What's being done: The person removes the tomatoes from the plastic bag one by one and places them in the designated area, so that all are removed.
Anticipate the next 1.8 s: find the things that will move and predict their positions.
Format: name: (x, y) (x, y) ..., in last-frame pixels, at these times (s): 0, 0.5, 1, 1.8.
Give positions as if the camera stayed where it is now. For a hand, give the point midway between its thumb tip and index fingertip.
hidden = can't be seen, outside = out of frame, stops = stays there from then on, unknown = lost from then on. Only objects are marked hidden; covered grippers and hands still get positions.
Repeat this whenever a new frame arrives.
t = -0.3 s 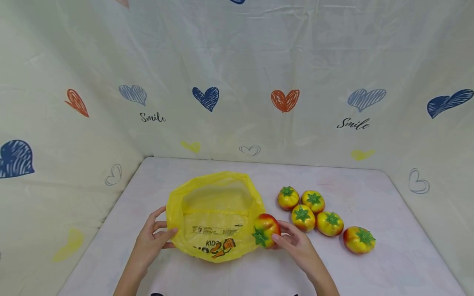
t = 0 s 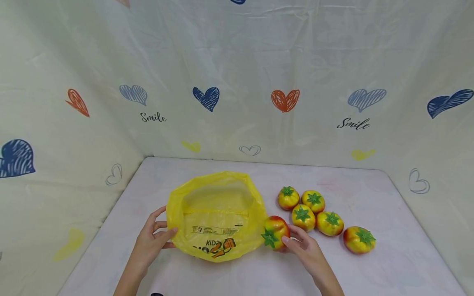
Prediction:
red and yellow tomato: (276, 233) (291, 240) (306, 246) hidden
right hand: (283, 232) (299, 240) (314, 246) unknown

